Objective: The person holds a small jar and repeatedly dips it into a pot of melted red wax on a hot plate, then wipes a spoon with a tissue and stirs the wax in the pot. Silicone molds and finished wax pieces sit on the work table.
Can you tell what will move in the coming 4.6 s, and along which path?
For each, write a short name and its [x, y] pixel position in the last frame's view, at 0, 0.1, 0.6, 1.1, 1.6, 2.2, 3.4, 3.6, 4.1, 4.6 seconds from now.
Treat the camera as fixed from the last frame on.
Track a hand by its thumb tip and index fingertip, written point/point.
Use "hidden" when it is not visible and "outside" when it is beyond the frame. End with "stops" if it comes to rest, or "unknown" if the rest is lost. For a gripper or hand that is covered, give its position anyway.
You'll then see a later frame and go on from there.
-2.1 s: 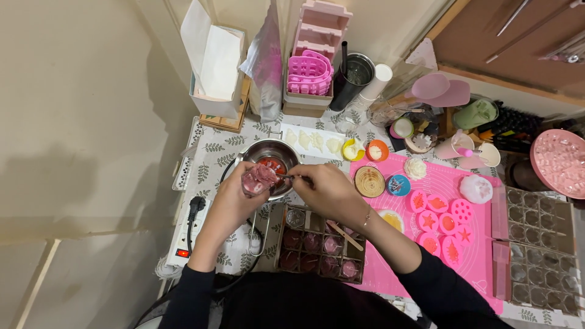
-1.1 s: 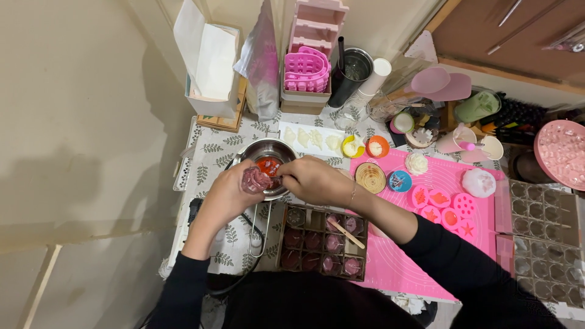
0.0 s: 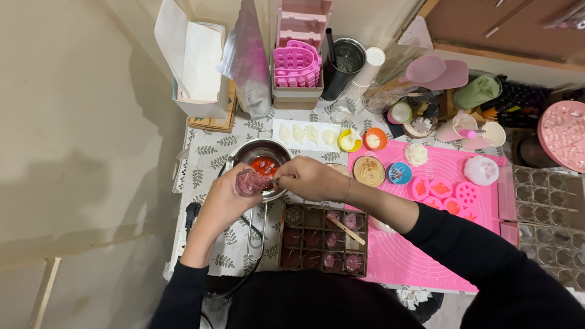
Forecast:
small glass jar with pink wax: [249, 183] [248, 184] [244, 184] [217, 190] [207, 212] [206, 225] [243, 179] [244, 175] [246, 174] [239, 170]
metal spoon: [272, 180] [271, 181] [279, 175] [284, 171] [282, 172] [285, 165] [270, 187] [267, 177] [267, 180] [267, 182]
left hand: [260, 198]/[257, 180] [260, 199]/[255, 179] [259, 194]/[250, 180] [235, 196]/[221, 184] [223, 214]/[199, 203] [223, 229]/[203, 216] [255, 189]/[242, 162] [255, 184]/[242, 162] [261, 184]/[248, 163] [253, 177]/[236, 155]
right hand: [281, 182]/[279, 188] [281, 183]/[280, 187] [288, 177]/[282, 183] [292, 177]/[290, 174] [292, 182]/[293, 172] [300, 173]/[297, 165] [280, 193]/[273, 184] [275, 188]/[278, 180] [275, 185]/[267, 193] [278, 190]/[267, 193]

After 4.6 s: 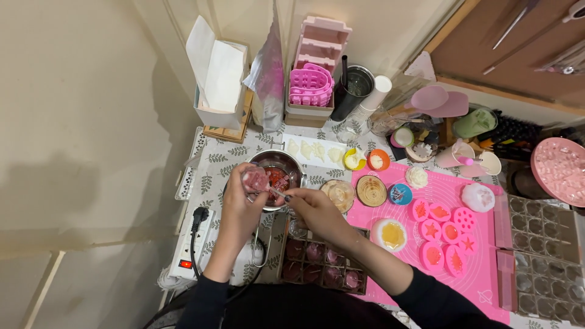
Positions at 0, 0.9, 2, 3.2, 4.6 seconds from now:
small glass jar with pink wax: [254, 180] [244, 191] [264, 196] [265, 199] [258, 199]
left hand: [267, 189]/[252, 166] [257, 200]/[246, 175] [274, 206]/[268, 182] [277, 207]/[269, 193] [277, 208]/[266, 189]
right hand: [290, 202]/[278, 205] [301, 204]/[291, 196] [291, 197]/[280, 196] [286, 197]/[282, 194] [290, 209]/[288, 201]

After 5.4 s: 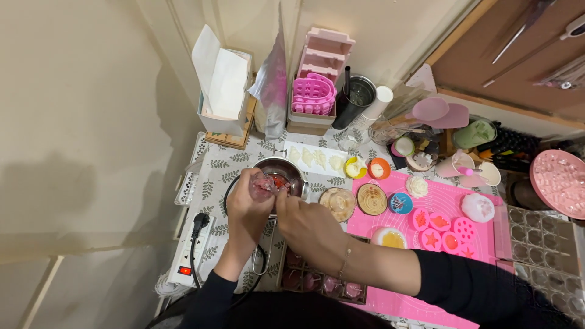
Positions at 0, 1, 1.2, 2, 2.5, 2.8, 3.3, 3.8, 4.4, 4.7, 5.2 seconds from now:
small glass jar with pink wax: [261, 186] [274, 187] [281, 196] [267, 192] [270, 190] [272, 196] [264, 182] [267, 185] [275, 191] [275, 193] [271, 190]
metal spoon: [277, 191] [285, 185] [290, 187] [283, 191] [276, 186] [284, 183] [273, 196] [281, 202] [300, 174] [303, 169] [299, 179]
left hand: [278, 189]/[266, 177] [282, 183]/[273, 174] [291, 196]/[279, 181] [284, 199]/[271, 181] [283, 190]/[270, 173] [286, 199]/[277, 182] [284, 185]/[267, 170] [287, 188]/[275, 176] [293, 199]/[283, 182] [293, 206]/[286, 187] [291, 201]/[285, 185]
right hand: [294, 221]/[286, 191] [305, 204]/[302, 197] [317, 199]/[308, 194] [307, 212]/[299, 190] [306, 204]/[286, 187] [299, 195]/[297, 190] [293, 222]/[281, 202] [295, 229]/[287, 211] [306, 171]/[297, 179] [307, 163]/[297, 177] [301, 179]/[293, 185]

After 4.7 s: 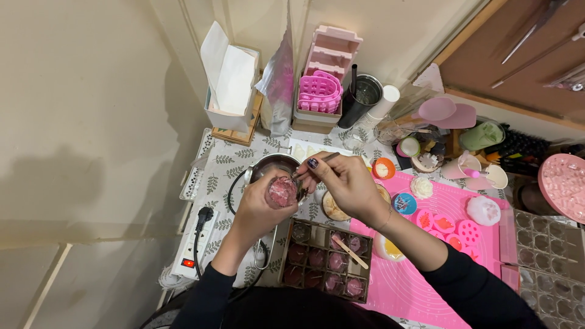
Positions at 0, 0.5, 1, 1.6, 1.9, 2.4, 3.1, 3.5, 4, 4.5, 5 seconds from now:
small glass jar with pink wax: [281, 192] [276, 189] [271, 191] [267, 182] [269, 175] [196, 190] [214, 209] [218, 211] [228, 214] [222, 218] [228, 217]
metal spoon: [309, 168] [305, 178] [296, 176] [291, 182] [307, 180] [322, 191] [313, 198] [311, 199] [334, 187] [297, 199] [289, 199]
left hand: [298, 205]/[292, 186] [296, 200]/[290, 184] [287, 203]/[281, 188] [284, 190]/[275, 175] [288, 183]/[278, 171] [223, 189]/[202, 176] [238, 209]/[217, 193] [243, 211]/[222, 193] [250, 215]/[229, 197] [245, 220]/[223, 204] [248, 219]/[228, 203]
right hand: [314, 163]/[303, 176] [307, 179]/[298, 184] [299, 172]/[295, 184] [323, 194]/[310, 179] [307, 181]/[304, 171] [368, 179]/[363, 169] [321, 214]/[321, 215] [316, 214]/[315, 213] [337, 205]/[345, 198] [303, 212]/[305, 209] [296, 211]/[294, 210]

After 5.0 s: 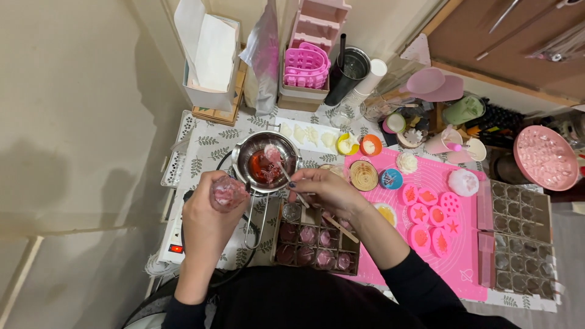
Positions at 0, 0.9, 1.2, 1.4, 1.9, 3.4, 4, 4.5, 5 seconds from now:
small glass jar with pink wax: [228, 194] [241, 192] [250, 187] [249, 166] [261, 152] [370, 175] stops
metal spoon: [287, 176] [287, 178] [290, 181] [299, 173] [290, 165] [433, 210] [360, 188] [347, 165] [360, 153]
white tissue: [189, 31] [189, 31] [189, 31] [189, 31] [189, 31] [189, 31] [189, 31] [249, 96] [336, 190]
left hand: [248, 195]/[227, 179] [259, 203]/[237, 178] [267, 199]/[251, 173] [261, 179]/[249, 151] [262, 167]/[263, 140] [373, 183]/[375, 163] [205, 68]/[174, 56] unknown
right hand: [295, 187]/[292, 187] [297, 192]/[293, 191] [302, 194]/[298, 192] [310, 188]/[305, 184] [300, 182]/[298, 179] [442, 229]/[434, 227] [372, 202]/[366, 200] [356, 180]/[351, 176] [369, 184]/[359, 175]

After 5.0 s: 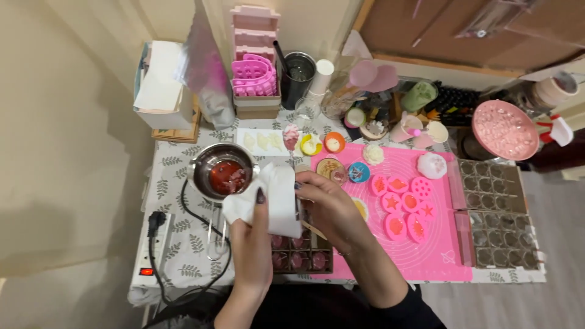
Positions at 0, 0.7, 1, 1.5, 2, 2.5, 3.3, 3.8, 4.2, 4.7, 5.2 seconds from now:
metal spoon: [292, 158] [336, 175] [336, 175] [332, 173] [323, 180] [315, 181] [260, 173] [325, 184] [373, 188] [421, 197] [413, 200]
white tissue: [268, 199] [330, 212] [327, 220] [319, 221] [319, 217] [329, 231] [377, 235] [364, 238] [379, 236] [345, 234] [357, 236]
left hand: [261, 206]/[273, 203] [328, 223]/[324, 207] [325, 228]/[322, 219] [322, 222]/[322, 225] [317, 225]/[317, 223] [315, 213]/[312, 194] [274, 184]/[275, 180] [328, 194]/[331, 190] [365, 191]/[366, 191] [347, 254]/[343, 250] [347, 246]/[345, 234]
right hand: [302, 187]/[292, 181] [335, 196]/[331, 192] [335, 198]/[332, 193] [335, 196]/[330, 188] [325, 214]/[314, 211] [332, 207]/[327, 196] [375, 235]/[369, 229] [362, 249]/[358, 238] [382, 203]/[372, 198] [425, 211]/[416, 207] [418, 213]/[407, 206]

